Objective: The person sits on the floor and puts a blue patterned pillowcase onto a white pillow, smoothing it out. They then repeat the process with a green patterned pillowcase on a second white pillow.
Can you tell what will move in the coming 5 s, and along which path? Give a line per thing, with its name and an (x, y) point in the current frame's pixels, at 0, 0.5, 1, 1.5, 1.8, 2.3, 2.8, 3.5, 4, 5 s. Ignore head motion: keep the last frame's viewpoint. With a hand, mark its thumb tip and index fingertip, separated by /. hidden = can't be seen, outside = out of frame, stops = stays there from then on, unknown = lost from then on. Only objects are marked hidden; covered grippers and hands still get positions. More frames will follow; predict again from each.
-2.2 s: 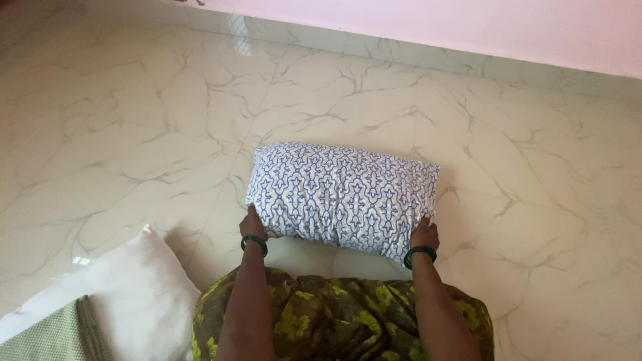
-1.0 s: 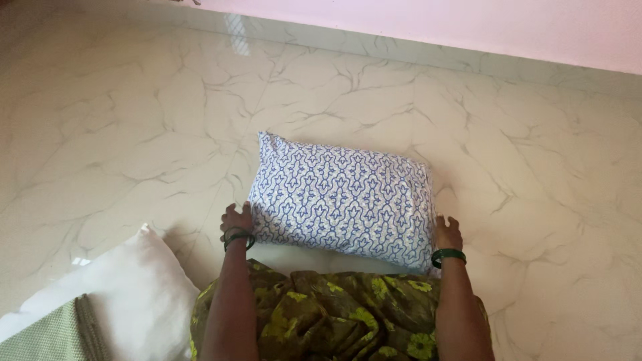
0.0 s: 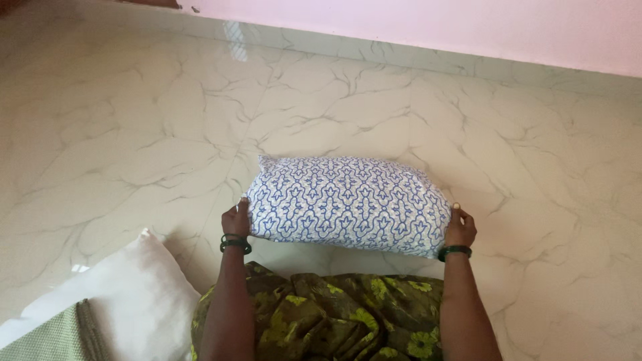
blue patterned pillow: (347, 205) (346, 214) (347, 202) (348, 211) (347, 222) (347, 224) (346, 222) (343, 223) (352, 226) (559, 302)
white pillow: (115, 309) (115, 309) (115, 309) (115, 309) (115, 309) (115, 309) (115, 309) (115, 309) (115, 309) (145, 260)
green checked pillowcase: (62, 337) (62, 337) (62, 337) (62, 337) (62, 337) (62, 337) (62, 337) (62, 337) (62, 337) (96, 268)
left hand: (246, 198)/(250, 207) (251, 200)/(249, 194) (260, 196)/(257, 214) (251, 208)/(248, 220) (264, 200)/(257, 195) (328, 207)/(325, 190) (331, 218)/(326, 196) (323, 217)/(319, 195) (271, 229)/(247, 195) (148, 243)/(74, 255)
right hand: (457, 202)/(456, 208) (443, 202)/(445, 194) (426, 211)/(435, 224) (451, 216)/(455, 221) (434, 211)/(441, 206) (345, 205)/(351, 187) (344, 216)/(352, 194) (330, 210)/(340, 191) (315, 220)/(324, 199) (523, 265)/(544, 251)

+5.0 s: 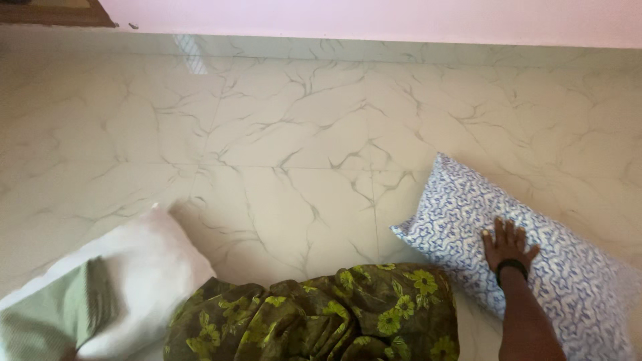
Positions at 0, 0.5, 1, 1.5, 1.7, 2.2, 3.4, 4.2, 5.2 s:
blue patterned pillow: (517, 259) (584, 315) hidden hidden hidden hidden hidden hidden hidden
white pillow: (112, 293) (280, 200) (329, 206) (315, 219) stops
green checked pillowcase: (58, 311) (283, 189) (334, 207) (324, 213) (324, 213) (320, 211) (313, 223) (311, 227) (304, 210)
left hand: (114, 276)/(34, 302) (275, 212)/(240, 229) (322, 234)/(285, 244) (311, 259)/(313, 261) (283, 239)/(288, 234) (299, 242)/(299, 223) (223, 231)/(217, 220) (244, 240)/(224, 236) (213, 208)/(184, 196)
right hand: (481, 231)/(498, 214) (574, 302)/(604, 299) (591, 308)/(615, 312) (463, 209)/(461, 208) (380, 205)/(380, 217) (329, 234)/(333, 227) (398, 208)/(397, 205) (373, 227)/(370, 221) (382, 155)/(396, 135)

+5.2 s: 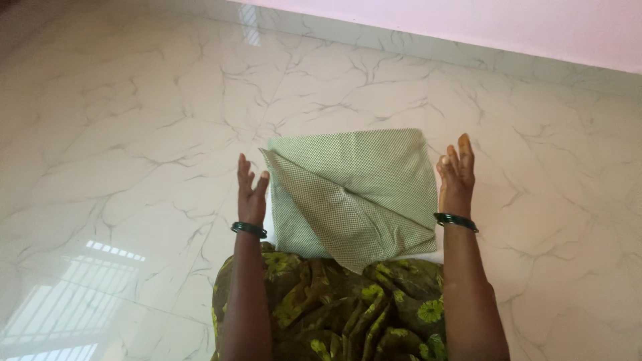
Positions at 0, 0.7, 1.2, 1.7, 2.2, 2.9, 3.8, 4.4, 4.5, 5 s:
white pillow: (356, 209) (356, 209) (356, 209) (363, 202) (439, 227) (440, 232) (438, 222) (440, 213) (427, 209) (421, 218)
green checked pillowcase: (351, 196) (350, 200) (352, 202) (347, 202) (423, 215) (220, 95) (265, 181) (263, 179) (257, 179) (253, 171)
left hand: (265, 175)/(240, 159) (355, 230)/(356, 208) (332, 236)/(326, 215) (294, 210)/(295, 203) (360, 232)/(361, 220) (59, 158)/(52, 140) (322, 256)/(323, 250) (304, 222)/(302, 217) (302, 224)/(300, 218) (286, 204)/(288, 191)
right hand: (445, 156)/(463, 138) (348, 254)/(362, 220) (447, 241)/(437, 231) (407, 227)/(400, 216) (480, 242)/(478, 234) (341, 77)/(323, 50) (365, 242)/(354, 210) (388, 208)/(381, 190) (382, 209)/(371, 192) (364, 231)/(357, 224)

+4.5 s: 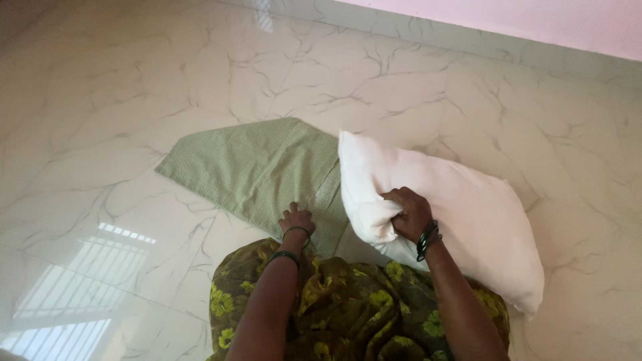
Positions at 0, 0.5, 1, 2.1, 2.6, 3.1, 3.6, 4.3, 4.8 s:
white pillow: (441, 216) (435, 224) (428, 215) (422, 210) (429, 222) (423, 230) (430, 234) (420, 207) (416, 199)
green checked pillowcase: (266, 178) (262, 170) (263, 169) (282, 188) (292, 195) (279, 203) (284, 202) (316, 180) (314, 182)
left hand: (310, 225)/(308, 219) (294, 204)/(297, 191) (307, 208)/(312, 183) (344, 226)/(352, 195) (354, 249)/(361, 219) (337, 196)/(329, 170) (375, 192)/(374, 190) (351, 231)/(340, 213) (349, 235)/(331, 240)
right hand: (394, 214)/(384, 197) (375, 236)/(367, 229) (359, 204)/(353, 197) (356, 191)/(353, 189) (375, 179)/(402, 162) (382, 210)/(390, 186) (378, 253)/(374, 223) (375, 213)/(387, 186) (398, 229)/(387, 196)

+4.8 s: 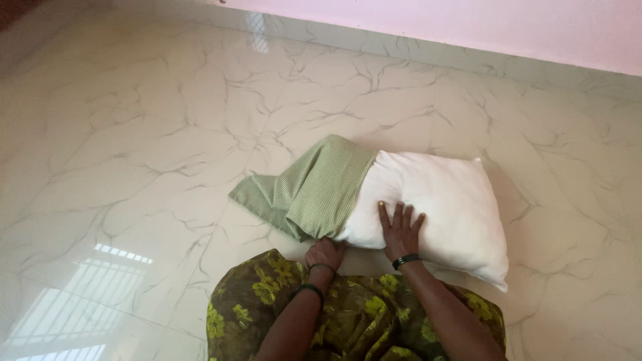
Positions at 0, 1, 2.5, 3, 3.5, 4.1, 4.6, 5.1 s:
white pillow: (411, 206) (418, 248) (410, 272) (430, 284) (441, 262) (448, 259) (428, 261) (429, 265)
green checked pillowcase: (311, 191) (298, 201) (282, 208) (309, 204) (346, 186) (354, 187) (344, 188) (313, 225)
left hand: (347, 243)/(329, 248) (380, 265)/(383, 257) (349, 191)/(339, 178) (408, 247)/(407, 242) (381, 233)/(374, 211) (364, 242)/(357, 244) (357, 241)/(346, 236) (408, 281)/(389, 285)
right hand: (395, 235)/(383, 203) (358, 232)/(347, 203) (361, 276)/(354, 262) (348, 282)/(348, 271) (395, 218)/(397, 209) (385, 265)/(393, 237) (412, 217)/(411, 200) (370, 225)/(373, 222)

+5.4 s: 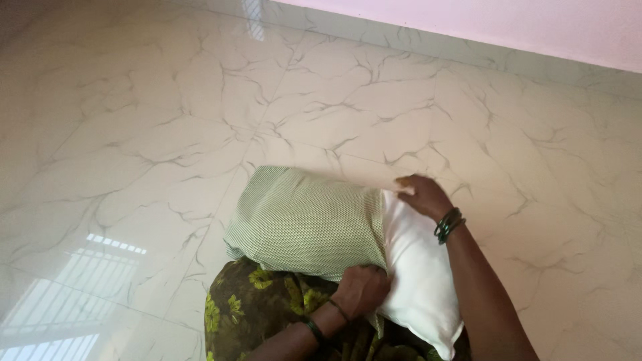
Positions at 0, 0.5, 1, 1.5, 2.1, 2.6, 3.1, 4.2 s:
white pillow: (411, 261) (403, 259) (395, 281) (449, 321) (407, 286) (416, 277) (418, 265) (365, 247)
green checked pillowcase: (309, 223) (307, 223) (292, 213) (338, 211) (344, 201) (342, 198) (339, 203) (264, 218)
left hand: (387, 283)/(379, 286) (385, 288)/(374, 294) (388, 221)/(376, 199) (449, 284)/(438, 281) (352, 279)/(342, 252) (331, 270)/(328, 263) (365, 278)/(354, 281) (343, 264)/(333, 272)
right hand: (393, 200)/(396, 187) (384, 210)/(401, 202) (385, 280)/(385, 261) (373, 296)/(374, 282) (420, 233)/(424, 228) (373, 358)/(355, 320) (399, 316)/(395, 300) (380, 214)/(377, 207)

